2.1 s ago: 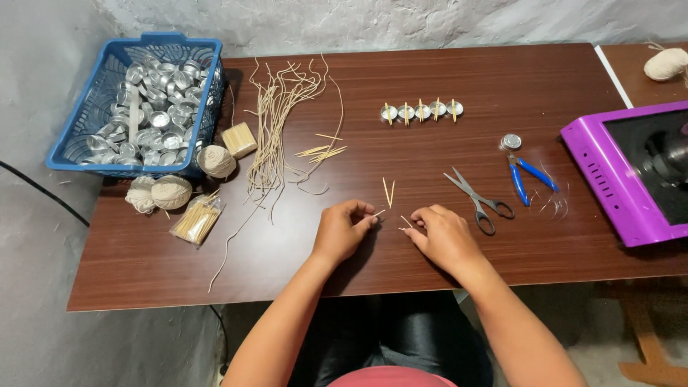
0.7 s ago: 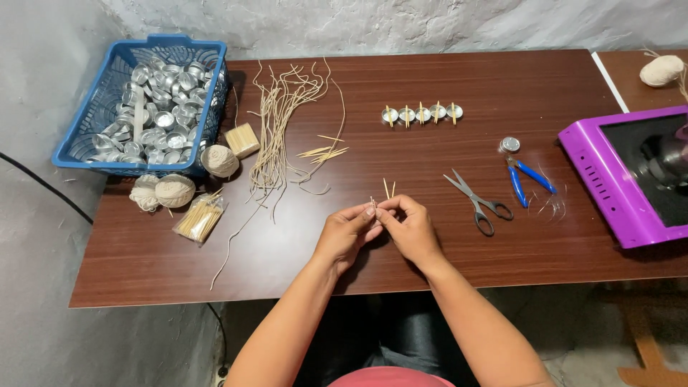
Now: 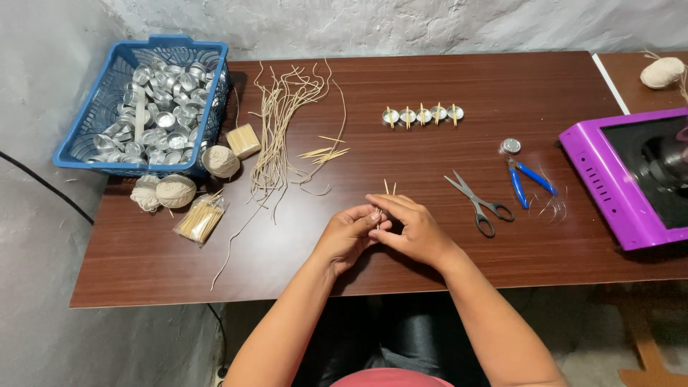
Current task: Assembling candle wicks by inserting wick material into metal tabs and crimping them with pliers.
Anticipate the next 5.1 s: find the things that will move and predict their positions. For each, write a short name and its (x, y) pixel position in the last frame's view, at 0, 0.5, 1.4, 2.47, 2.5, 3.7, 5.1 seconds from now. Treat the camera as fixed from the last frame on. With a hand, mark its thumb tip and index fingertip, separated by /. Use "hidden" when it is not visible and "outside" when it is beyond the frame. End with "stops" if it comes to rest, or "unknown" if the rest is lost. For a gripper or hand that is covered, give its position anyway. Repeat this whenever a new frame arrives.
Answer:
pair of wooden toothpicks: (390, 189) (390, 189) (390, 189) (390, 189) (390, 189) (390, 189) (408, 177)
bunch of short wick pieces: (378, 215) (379, 218) hidden (352, 180) stops
left hand: (380, 213)/(382, 209) (383, 214)/(384, 211) (361, 192)/(364, 182) (333, 182)/(336, 171) (335, 187)/(338, 177) (358, 179)/(355, 179) (374, 185)/(374, 180)
right hand: (373, 231)/(369, 198) (372, 231)/(368, 203) (411, 217)/(409, 192) (416, 206)/(414, 197) (419, 203)/(417, 196) (386, 208)/(389, 192) (411, 182)/(414, 186)

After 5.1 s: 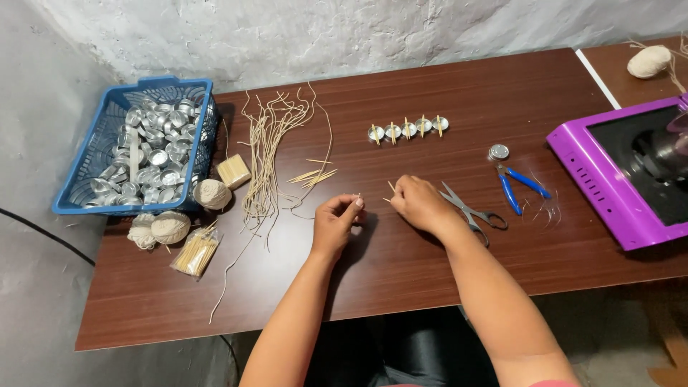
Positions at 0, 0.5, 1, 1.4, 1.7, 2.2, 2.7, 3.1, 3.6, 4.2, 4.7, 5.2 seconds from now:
pair of wooden toothpicks: (390, 195) (393, 201) (389, 194) (384, 190) (381, 186) (372, 198) (372, 201) (372, 204) (363, 202) (355, 193) stops
short wick piece: (358, 197) (358, 197) (359, 197) (360, 197) (362, 197) (366, 203) (369, 205) (369, 206) (357, 201) stops
left hand: (362, 202)/(362, 198) (361, 202)/(361, 199) (362, 201)/(363, 198) (362, 201)/(363, 198) (361, 201)/(363, 195) (365, 204)/(368, 197) (371, 208)/(372, 202) (372, 209)/(374, 205) (355, 198)/(357, 199) stops
right hand: (398, 196)/(401, 200) (399, 205)/(401, 206) (397, 201)/(403, 198) (388, 194)/(385, 196) (385, 187)/(376, 192) (374, 204)/(372, 207) (375, 210)/(376, 217) (378, 213)/(378, 225) (368, 204)/(363, 204) (363, 198)/(355, 196) stops

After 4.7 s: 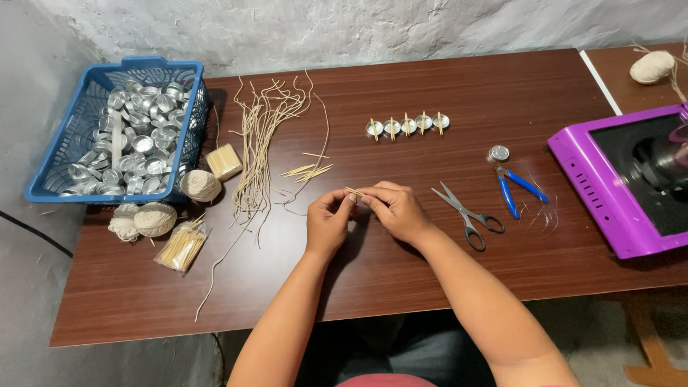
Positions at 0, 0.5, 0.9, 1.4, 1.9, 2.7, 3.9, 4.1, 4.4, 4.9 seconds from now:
pair of wooden toothpicks: (356, 192) (355, 193) (356, 192) (358, 194) (360, 196) (365, 208) (362, 202) stops
right hand: (365, 196)/(356, 192) (364, 196)/(355, 192) (364, 196)/(356, 188) (366, 198)/(360, 197) (365, 199)/(359, 200) (369, 208)/(368, 220) (365, 199)/(360, 211) (364, 200)/(361, 210) (364, 202)/(362, 211) (366, 203)/(362, 218)

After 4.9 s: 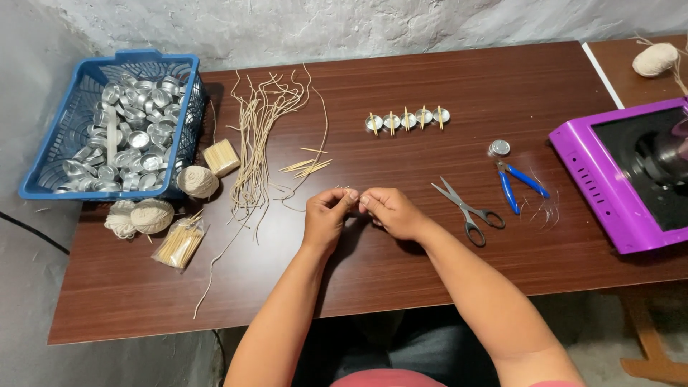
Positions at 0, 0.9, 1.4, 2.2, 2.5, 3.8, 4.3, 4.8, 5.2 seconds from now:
pair of wooden toothpicks: (358, 199) (361, 199) (359, 201) (367, 212) (369, 219) (361, 188) (356, 192) (356, 193) (362, 197)
left hand: (359, 191)/(358, 194) (360, 191)/(361, 191) (361, 191)/(361, 194) (367, 195)/(366, 202) (362, 202)/(360, 212) (362, 196)/(370, 187) (359, 198)/(365, 196) (361, 197)/(366, 198) (364, 200)/(369, 203)
right hand: (365, 199)/(362, 214) (364, 199)/(365, 211) (362, 200)/(362, 214) (364, 205)/(360, 217) (367, 215)/(363, 225) (362, 196)/(360, 206) (354, 202)/(356, 217) (357, 214)/(361, 219) (368, 190)/(362, 182)

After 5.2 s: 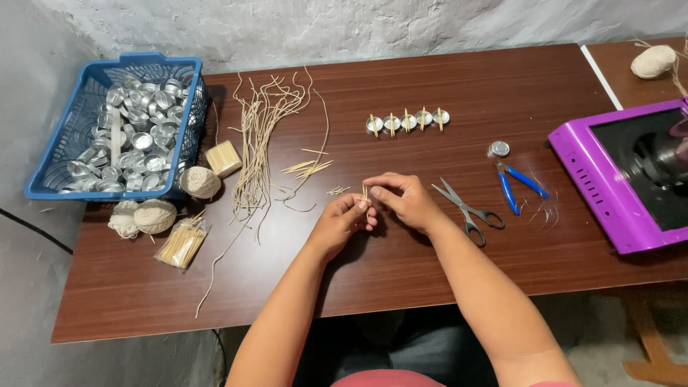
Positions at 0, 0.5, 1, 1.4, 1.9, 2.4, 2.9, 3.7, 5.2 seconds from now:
right hand: (370, 190)/(364, 182) (366, 190)/(364, 193) (372, 184)/(368, 188) (368, 185)/(365, 186) (371, 183)/(367, 179) (373, 185)/(368, 171) (369, 187)/(367, 177) (371, 184)/(369, 178) (533, 229)/(533, 217)

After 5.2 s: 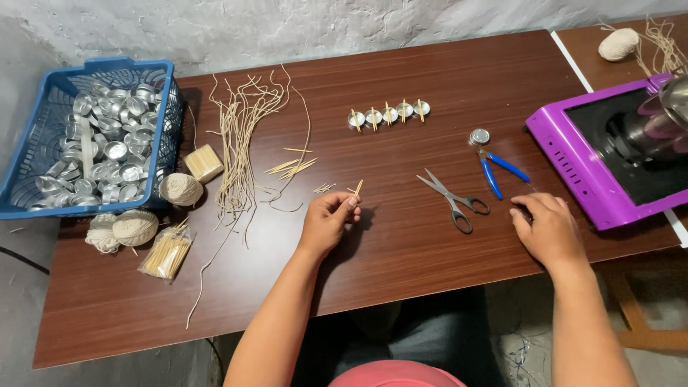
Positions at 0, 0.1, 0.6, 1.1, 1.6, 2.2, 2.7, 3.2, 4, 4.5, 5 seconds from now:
pair of wooden toothpicks: (357, 190) (356, 190) (354, 189) (340, 188) (333, 180) (325, 177) (321, 178) (316, 177) (323, 177) stops
short wick piece: (353, 191) (352, 190) (350, 190) (337, 189) (331, 183) (321, 181) (317, 181) (314, 180) (320, 180) stops
bunch of thin wire pieces: hidden (520, 224) (529, 212) (376, 237) (376, 243) (409, 227) (425, 228) (452, 223) (411, 261) stops
single thin wire piece: hidden hidden hidden hidden hidden (365, 221) (365, 221) (365, 221) (365, 221) (357, 224) (374, 200)
left hand: (355, 199)/(360, 203) (354, 198)/(359, 202) (354, 198)/(358, 202) (341, 197)/(346, 198) (336, 192)/(339, 190) (327, 187)/(331, 187) (324, 187)/(328, 187) (320, 186)/(324, 186) (325, 187)/(329, 187) stops
right hand: (516, 213)/(515, 201) (527, 209)/(522, 201) (550, 197)/(547, 193) (383, 221)/(375, 217) (396, 223)/(386, 217) (415, 229)/(410, 210) (434, 231)/(425, 212) (464, 232)/(457, 205) (406, 216)/(400, 199) (368, 228)/(363, 219) (386, 194)/(381, 193)

